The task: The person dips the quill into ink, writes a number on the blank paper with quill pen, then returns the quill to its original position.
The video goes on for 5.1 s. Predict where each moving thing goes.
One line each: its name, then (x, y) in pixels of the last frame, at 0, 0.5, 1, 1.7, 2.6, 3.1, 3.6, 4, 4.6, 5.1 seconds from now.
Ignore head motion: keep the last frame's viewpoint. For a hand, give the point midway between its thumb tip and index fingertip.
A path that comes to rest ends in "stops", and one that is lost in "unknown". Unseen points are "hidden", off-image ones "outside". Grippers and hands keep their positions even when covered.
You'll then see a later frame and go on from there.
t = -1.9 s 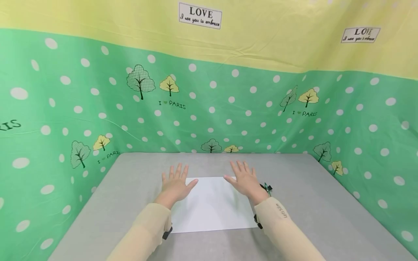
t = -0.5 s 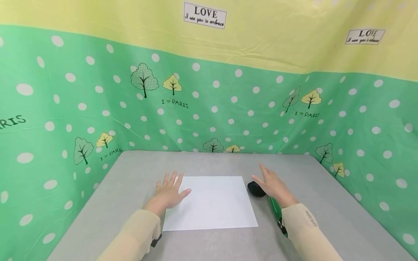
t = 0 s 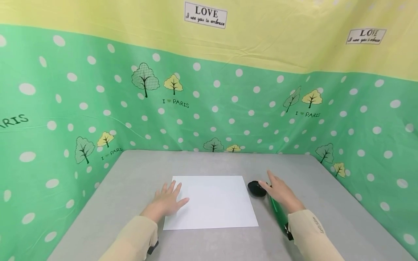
green feather quill pen: (276, 208) (276, 208) (276, 208) (277, 210) (276, 207) (274, 206) (271, 204) (268, 201) (258, 191) (273, 175)
left hand: (180, 193) (183, 204) (189, 211) (190, 214) unknown
right hand: (263, 177) (265, 183) (267, 188) (267, 201) (270, 197) (268, 193) (264, 189) (263, 187) (263, 186) (265, 182)

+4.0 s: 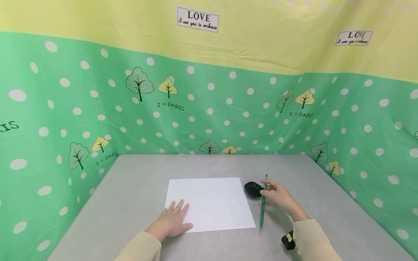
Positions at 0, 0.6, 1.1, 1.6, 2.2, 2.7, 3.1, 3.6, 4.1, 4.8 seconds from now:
green feather quill pen: (264, 201) (254, 192) (269, 175) (278, 177) (277, 181) (275, 181) (276, 182) (277, 179) (274, 175) (273, 171)
right hand: (259, 188) (259, 187) (261, 182) (261, 182) (264, 188) (264, 190) (264, 190) (264, 187) (262, 182) (261, 178)

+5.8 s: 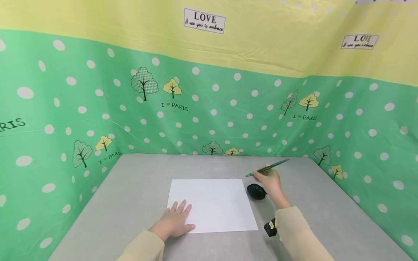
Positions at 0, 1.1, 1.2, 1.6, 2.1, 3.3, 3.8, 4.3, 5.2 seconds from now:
green feather quill pen: (267, 168) (248, 166) (247, 166) (244, 165) (240, 165) (231, 169) (228, 171) (226, 172) (222, 173)
right hand: (255, 174) (236, 172) (235, 172) (232, 171) (229, 172) (221, 177) (218, 179) (215, 179) (211, 180)

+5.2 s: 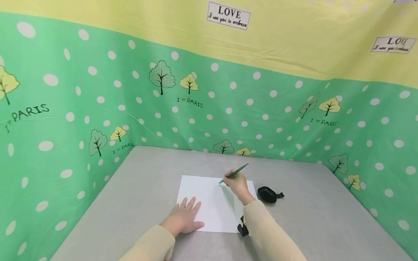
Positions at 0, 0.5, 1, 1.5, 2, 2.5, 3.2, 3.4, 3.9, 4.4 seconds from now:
green feather quill pen: (234, 173) (234, 175) (234, 175) (233, 175) (233, 176) (233, 176) (232, 178) (232, 178) stops
right hand: (223, 180) (223, 181) (223, 182) (222, 182) (222, 183) (222, 184) (221, 186) stops

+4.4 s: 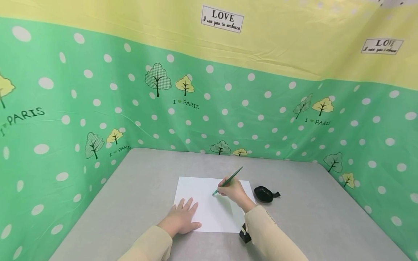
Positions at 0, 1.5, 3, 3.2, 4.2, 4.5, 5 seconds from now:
green feather quill pen: (228, 181) (229, 185) (231, 190) (232, 191) (235, 193) (236, 194) (238, 196)
right hand: (217, 189) (218, 195) (220, 201) (220, 202) (222, 205) unknown

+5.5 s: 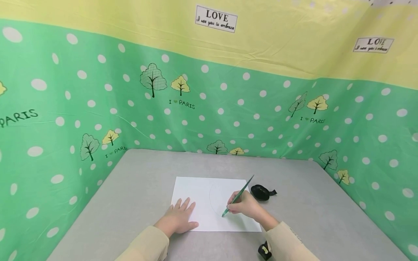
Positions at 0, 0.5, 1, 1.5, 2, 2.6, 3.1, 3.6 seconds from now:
green feather quill pen: (238, 196) (241, 196) (244, 197) (248, 197) (250, 196) (252, 195) (255, 192) (256, 190)
right hand: (226, 208) (228, 208) (232, 209) (236, 210) (239, 208) (241, 206) (244, 204) (245, 202)

